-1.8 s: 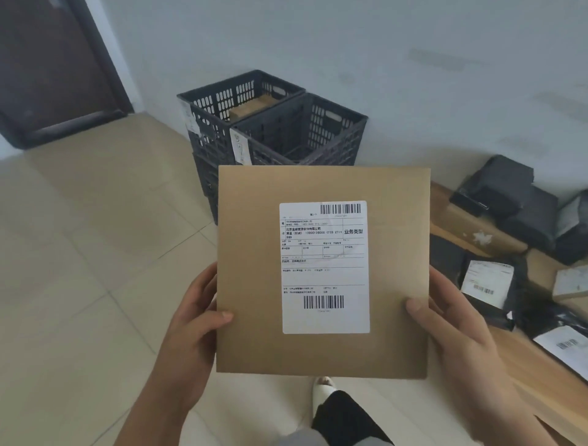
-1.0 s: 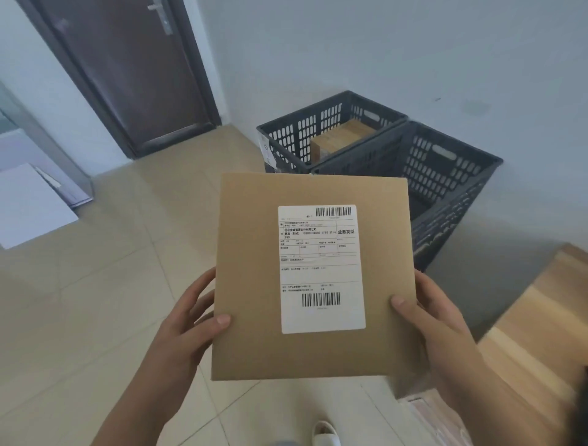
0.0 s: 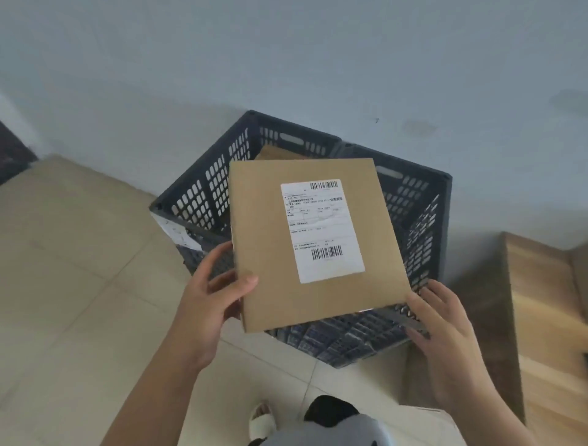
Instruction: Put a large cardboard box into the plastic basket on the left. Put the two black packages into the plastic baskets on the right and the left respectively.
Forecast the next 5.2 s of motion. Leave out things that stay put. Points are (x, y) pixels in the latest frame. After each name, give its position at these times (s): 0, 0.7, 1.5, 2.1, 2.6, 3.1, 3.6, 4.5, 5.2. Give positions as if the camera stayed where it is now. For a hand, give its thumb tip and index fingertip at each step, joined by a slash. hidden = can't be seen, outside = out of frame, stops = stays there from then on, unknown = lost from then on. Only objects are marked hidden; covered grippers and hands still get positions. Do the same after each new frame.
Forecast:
square cardboard box with white label: (315, 241) (372, 205) (365, 222) (363, 220) (362, 229) stops
left hand: (263, 282)/(239, 244) (343, 192)/(327, 184) (317, 207)/(302, 202) (319, 209)/(299, 197) (326, 260)/(335, 251) (445, 386)/(465, 393) outside outside outside
right hand: (405, 294)/(417, 277) (377, 237)/(358, 255) (356, 242)/(353, 245) (352, 232)/(353, 248) (375, 306)/(370, 299) outside/(516, 433) outside outside outside

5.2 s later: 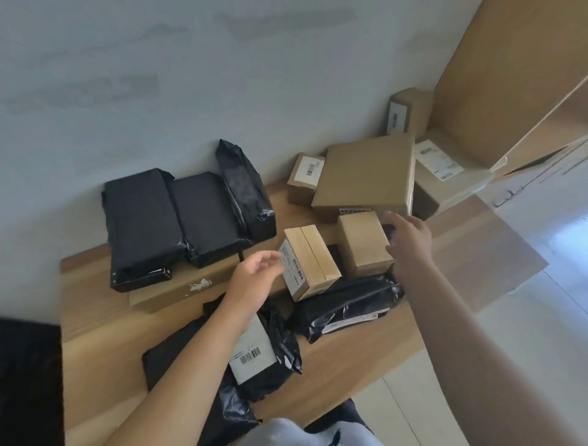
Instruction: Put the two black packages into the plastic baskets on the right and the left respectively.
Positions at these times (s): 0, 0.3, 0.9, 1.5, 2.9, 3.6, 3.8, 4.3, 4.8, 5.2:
large cardboard box with white label and red sticker: (366, 177) (371, 173) (398, 134) (210, 337) outside outside outside outside outside outside
left hand: (282, 260)/(284, 254) (298, 242)/(303, 232) (262, 253)/(268, 240) (113, 417)/(140, 356) unknown
right hand: (385, 213)/(394, 217) (385, 195)/(397, 210) (406, 195)/(455, 170) (307, 381)/(284, 365) outside/(121, 439) outside/(209, 445) outside/(214, 434) outside outside outside

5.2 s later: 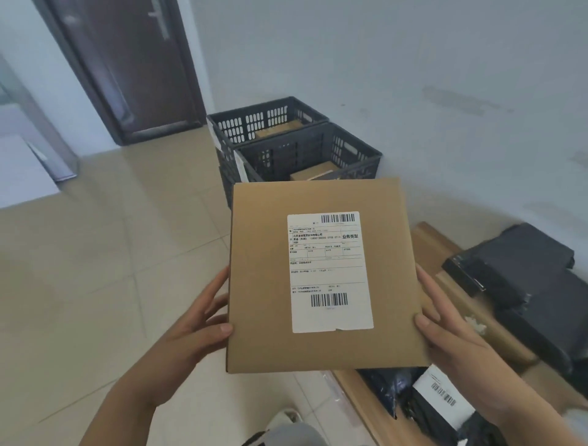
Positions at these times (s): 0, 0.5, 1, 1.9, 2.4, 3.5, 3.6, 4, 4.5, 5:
large cardboard box with white label and red sticker: (323, 275) (281, 288) (198, 244) (177, 169) (209, 138) (287, 144) (293, 145) (295, 147) (296, 147) (290, 130)
left hand: (235, 327)/(234, 265) (192, 352)/(192, 282) (81, 269)/(94, 229) (101, 158)/(109, 145) (153, 116)/(158, 106) (259, 111)/(267, 107) (264, 113)/(272, 107) (267, 118)/(274, 111) (266, 117)/(273, 111) (246, 104)/(256, 101)
right hand: (417, 316)/(416, 267) (376, 317)/(372, 271) (222, 241)/(239, 213) (187, 149)/(192, 133) (215, 124)/(221, 112) (279, 123)/(290, 127) (284, 125)/(295, 129) (286, 129)/(300, 132) (287, 126)/(301, 129) (258, 111)/(270, 111)

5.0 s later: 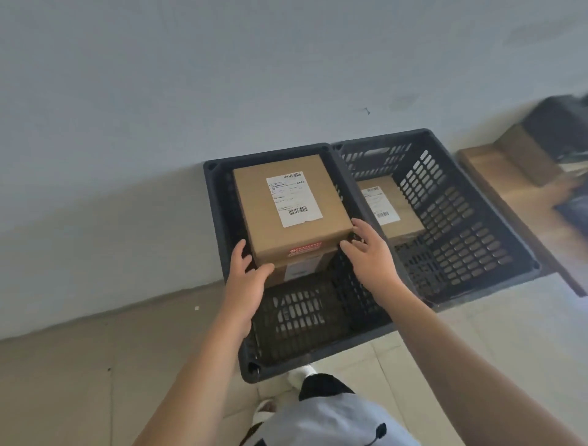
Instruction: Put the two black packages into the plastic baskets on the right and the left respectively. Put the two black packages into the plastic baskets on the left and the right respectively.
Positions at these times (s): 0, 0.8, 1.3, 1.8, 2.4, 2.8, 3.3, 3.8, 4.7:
boxy black plastic package: hidden (579, 121) (579, 121) (579, 121) (579, 121) (579, 121) outside outside outside
left hand: (271, 260)/(244, 237) (492, 330)/(497, 322) outside outside outside outside outside outside outside
right hand: (344, 238)/(353, 216) outside outside outside outside outside outside outside outside

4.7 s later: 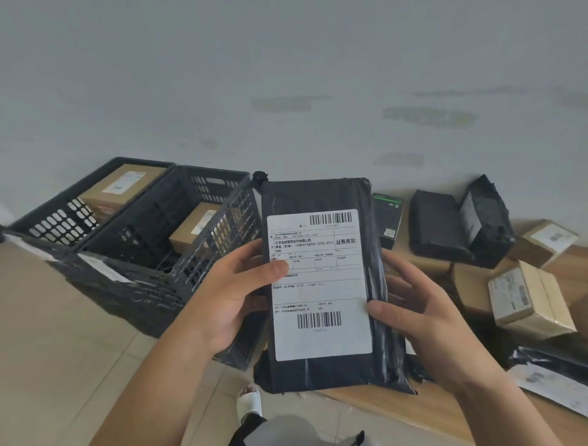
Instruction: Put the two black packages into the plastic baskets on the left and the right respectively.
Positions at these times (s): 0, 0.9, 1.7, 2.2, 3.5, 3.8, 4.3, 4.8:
boxy black plastic package: (323, 285) (240, 357) outside outside (192, 216) (221, 221) (228, 222) (212, 216)
left hand: (287, 269)/(291, 248) (166, 398)/(191, 342) outside outside (177, 214)/(181, 215) (206, 218)/(212, 217) (214, 218)/(219, 216) (196, 203)/(200, 199)
right hand: (365, 309)/(367, 250) (279, 392)/(279, 337) outside outside (203, 218)/(228, 212) (210, 226)/(232, 220) (212, 226)/(232, 223) (209, 222)/(224, 220)

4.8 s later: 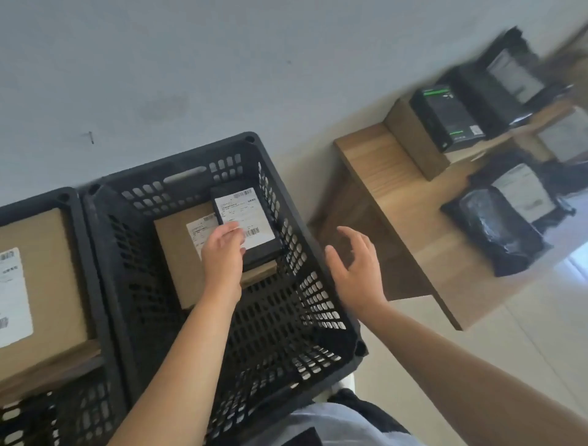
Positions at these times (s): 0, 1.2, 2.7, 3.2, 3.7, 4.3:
crinkled black plastic mailer package: (494, 230) (494, 230) hidden outside (581, 246) (581, 283)
left hand: (241, 233)/(239, 222) (533, 241)/(541, 235) unknown
right hand: (328, 246)/(336, 228) (544, 253)/(551, 236) unknown

